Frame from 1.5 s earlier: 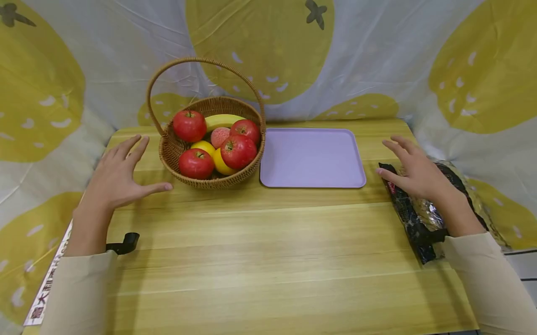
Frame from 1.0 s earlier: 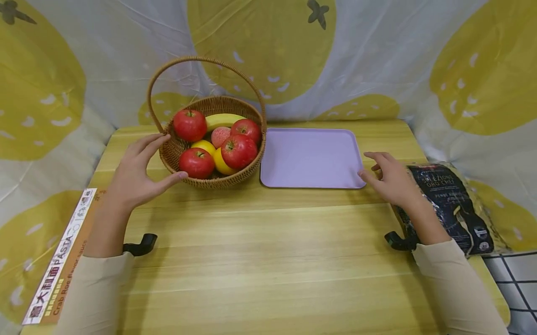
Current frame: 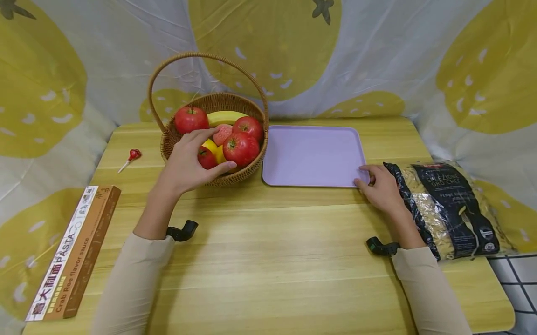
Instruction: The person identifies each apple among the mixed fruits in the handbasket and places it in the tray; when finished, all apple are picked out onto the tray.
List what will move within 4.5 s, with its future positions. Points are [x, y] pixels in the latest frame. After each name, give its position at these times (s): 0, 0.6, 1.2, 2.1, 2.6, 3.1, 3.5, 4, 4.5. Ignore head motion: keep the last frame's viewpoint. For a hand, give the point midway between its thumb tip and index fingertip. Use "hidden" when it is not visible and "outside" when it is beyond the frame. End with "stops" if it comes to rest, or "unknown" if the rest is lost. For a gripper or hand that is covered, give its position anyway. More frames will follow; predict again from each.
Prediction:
red apple: [241, 149] [241, 149] [241, 148] [242, 144] [267, 140] [300, 143] [297, 143] [290, 138] [288, 135]
left hand: [220, 147] [230, 146] [238, 145] [241, 140] [267, 138] [297, 140] [294, 138] [287, 133] [281, 133]

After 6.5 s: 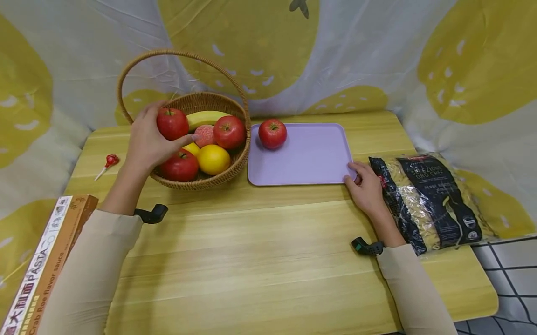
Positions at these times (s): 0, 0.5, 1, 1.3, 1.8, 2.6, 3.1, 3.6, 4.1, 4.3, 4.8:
red apple: [172, 124] [172, 124] [173, 124] [174, 124] [178, 125] [187, 125] [232, 129] [280, 137] [306, 135] [313, 136] [318, 135]
left hand: [174, 116] [169, 113] [169, 118] [169, 119] [173, 121] [185, 122] [232, 128] [279, 135] [306, 133] [313, 132] [317, 131]

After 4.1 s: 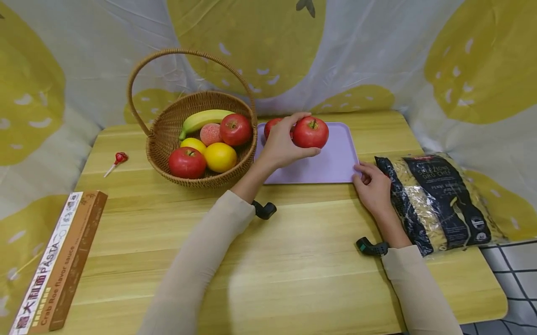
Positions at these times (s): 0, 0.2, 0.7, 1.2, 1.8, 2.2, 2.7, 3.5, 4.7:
red apple: [310, 133] [317, 134] [323, 134] [316, 132] stops
left hand: [310, 131] [317, 131] [321, 130] [313, 128] [314, 132] [316, 153] [266, 157] [186, 151] [191, 157]

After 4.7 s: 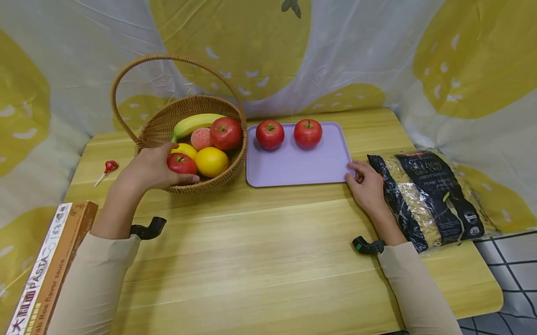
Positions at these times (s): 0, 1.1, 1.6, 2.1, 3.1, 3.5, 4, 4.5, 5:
red apple: [180, 167] [181, 157] [197, 154] [228, 148] [283, 154] [278, 158] [274, 160] stops
left hand: [181, 162] [184, 156] [198, 149] [230, 145] [283, 151] [278, 155] [273, 156] [270, 159] [264, 163]

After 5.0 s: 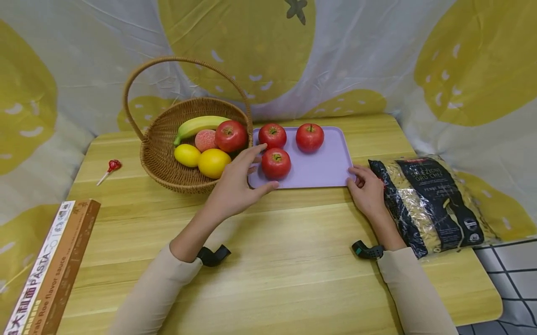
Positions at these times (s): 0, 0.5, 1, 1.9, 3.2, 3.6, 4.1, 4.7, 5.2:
red apple: [232, 137] [232, 137] [232, 137] [230, 135] [232, 142] [225, 137] [221, 136] [263, 149] [306, 158]
left hand: [267, 165] [232, 143] [222, 132] [225, 132] [228, 141] [223, 136] [223, 133] [267, 148] [308, 158]

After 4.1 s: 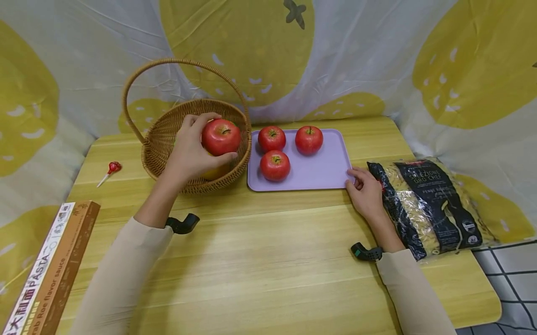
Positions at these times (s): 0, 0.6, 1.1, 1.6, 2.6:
red apple: [221, 138] [264, 151] [306, 160] [319, 163] [315, 164]
left hand: [223, 135] [266, 150] [307, 159] [318, 161] [311, 161]

